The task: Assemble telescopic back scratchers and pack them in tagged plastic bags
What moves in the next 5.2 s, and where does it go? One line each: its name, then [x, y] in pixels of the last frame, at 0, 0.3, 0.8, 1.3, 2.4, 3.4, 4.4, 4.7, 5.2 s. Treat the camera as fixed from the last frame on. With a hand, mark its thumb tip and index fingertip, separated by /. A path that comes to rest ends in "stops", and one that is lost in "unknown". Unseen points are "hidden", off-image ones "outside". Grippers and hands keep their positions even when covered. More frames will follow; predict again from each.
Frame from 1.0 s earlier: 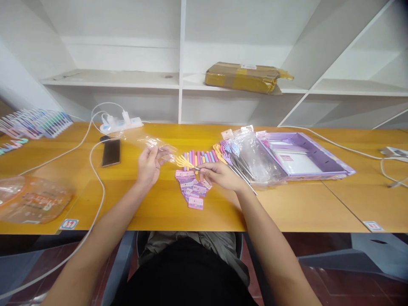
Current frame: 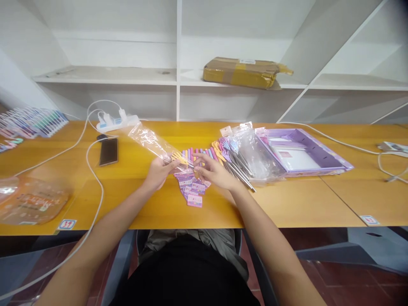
yellow telescopic back scratcher: [196, 167] [182, 155] [171, 155] [165, 155] [168, 154] [167, 151] [172, 151] [189, 174] [188, 242]
clear plastic bag: [155, 144] [145, 142] [144, 144] [154, 150] [163, 149] [164, 149] [167, 146] [189, 167] [188, 249]
left hand: [181, 159]/[179, 157] [164, 147]/[160, 148] [174, 154]/[172, 155] [181, 160]/[179, 161] [184, 164]/[183, 163] [190, 172]/[187, 170] [190, 175]/[187, 171] [186, 190]/[184, 190] [186, 187]/[189, 183]
right hand: [195, 168]/[191, 157] [199, 165]/[199, 171] [195, 167]/[195, 162] [193, 171]/[195, 164] [193, 172]/[193, 173] [190, 165]/[194, 163] [190, 165]/[194, 174] [186, 167]/[191, 172] [180, 229]/[184, 223]

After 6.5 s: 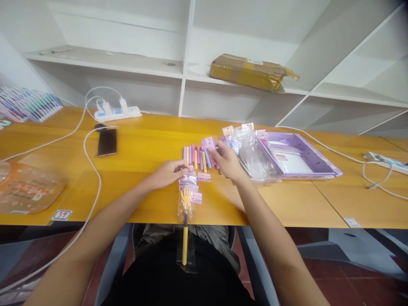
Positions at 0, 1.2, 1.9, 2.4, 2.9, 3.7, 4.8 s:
pink and purple paper tag: [208, 144] [193, 173] [193, 178] [194, 179] [193, 179] [193, 179] hidden
left hand: [188, 172]/[190, 173] [186, 167]/[193, 167] [189, 171]/[197, 166] [193, 189]/[200, 173] [194, 175]/[196, 178] [192, 184]/[193, 179] [186, 157]/[181, 153]
right hand: [208, 151]/[209, 156] [199, 171]/[195, 170] [201, 166]/[196, 163] [201, 170]/[201, 176] [194, 177]/[200, 177] [198, 185]/[200, 186] unknown

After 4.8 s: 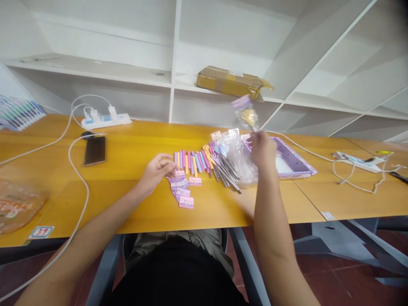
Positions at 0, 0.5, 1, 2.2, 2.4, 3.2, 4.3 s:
purple handle grip: [175, 159] [175, 159] [175, 159] [164, 160] [170, 161] [181, 168] [176, 167]
telescopic rod with purple claw: hidden hidden hidden [237, 170] [244, 157] [213, 158] [209, 159]
left hand: [176, 164]/[171, 160] [178, 166]/[176, 167] [174, 169]/[177, 168] [158, 169]/[162, 167] [167, 167]/[167, 171] [178, 170]/[182, 170] [171, 170]/[177, 170]

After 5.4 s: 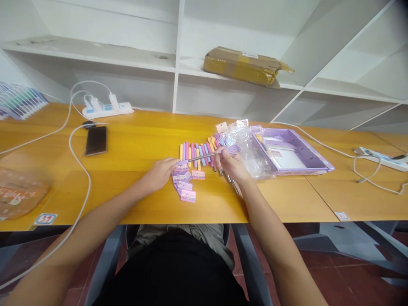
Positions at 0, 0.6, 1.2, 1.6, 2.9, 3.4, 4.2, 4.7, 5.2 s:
purple handle grip: [180, 162] [181, 164] [179, 164] [180, 164] [170, 169] [172, 171] [171, 179] [109, 189] [119, 196]
telescopic rod with purple claw: [209, 156] [205, 159] [201, 160] [200, 160] [193, 170] [195, 171] [192, 181] [200, 193] [208, 197]
left hand: [176, 165]/[184, 163] [177, 166]/[183, 169] [177, 165]/[184, 167] [179, 166]/[187, 165] [173, 164]/[170, 170] [177, 165]/[173, 172] [172, 179]/[169, 180] [107, 189]/[110, 190] [119, 193]/[120, 195]
right hand: [225, 150]/[215, 154] [216, 155]/[208, 159] [210, 156]/[204, 161] [209, 157]/[203, 163] [202, 170]/[203, 172] [202, 171]/[203, 173] [204, 183]/[197, 182] [287, 198]/[276, 193] [294, 201]/[287, 195]

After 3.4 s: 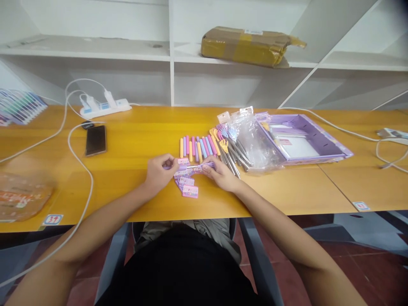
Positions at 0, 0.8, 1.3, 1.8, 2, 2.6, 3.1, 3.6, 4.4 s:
purple handle grip: [171, 167] [171, 176] [110, 189] [121, 196] [144, 193] [171, 195] [171, 193] [111, 187] [125, 197]
telescopic rod with purple claw: [195, 167] [193, 177] [202, 188] [211, 192] [208, 186] [190, 194] [189, 194] [207, 190] [208, 193]
left hand: [176, 161]/[173, 168] [172, 176]/[170, 177] [107, 189]/[111, 189] [120, 192]/[122, 194] [144, 191]/[142, 194] [166, 193]/[166, 196] [164, 193]/[165, 196] [100, 187]/[107, 184] [121, 194]/[122, 195]
right hand: [202, 166]/[204, 168] [205, 179]/[198, 178] [296, 190]/[285, 184] [304, 192]/[297, 186] [265, 188]/[260, 179] [203, 196]/[198, 187] [202, 194]/[196, 190] [312, 196]/[297, 185] [292, 192]/[288, 190]

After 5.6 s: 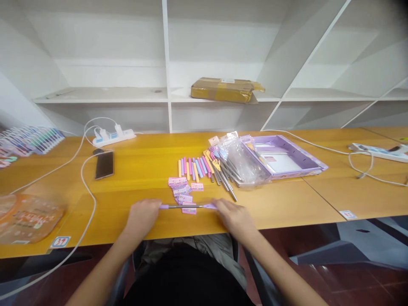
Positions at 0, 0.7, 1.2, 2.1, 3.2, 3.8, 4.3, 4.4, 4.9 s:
purple handle grip: [161, 207] [126, 210] [171, 201] [172, 175] [177, 183] [180, 185] [216, 190] [215, 190] [213, 192]
telescopic rod with purple claw: [191, 207] [206, 206] [190, 199] [187, 164] [190, 164] [198, 167] [198, 175] [196, 176] [193, 180]
clear plastic bag: hidden hidden hidden [239, 154] [182, 179] [187, 183] [156, 163] [157, 163] [161, 164]
left hand: [151, 205]/[152, 209] [121, 207]/[121, 212] [164, 200]/[165, 204] [176, 174]/[171, 182] [188, 187]/[189, 187] [191, 191]/[187, 194] [159, 160]/[159, 166] [156, 158]/[156, 166] [162, 161]/[161, 168]
right hand: [225, 206]/[215, 200] [281, 207]/[276, 205] [209, 201]/[203, 197] [246, 156]/[248, 155] [190, 176]/[194, 176] [195, 169]/[195, 172] [201, 173]/[199, 180] [197, 175]/[201, 185] [194, 179]/[199, 188]

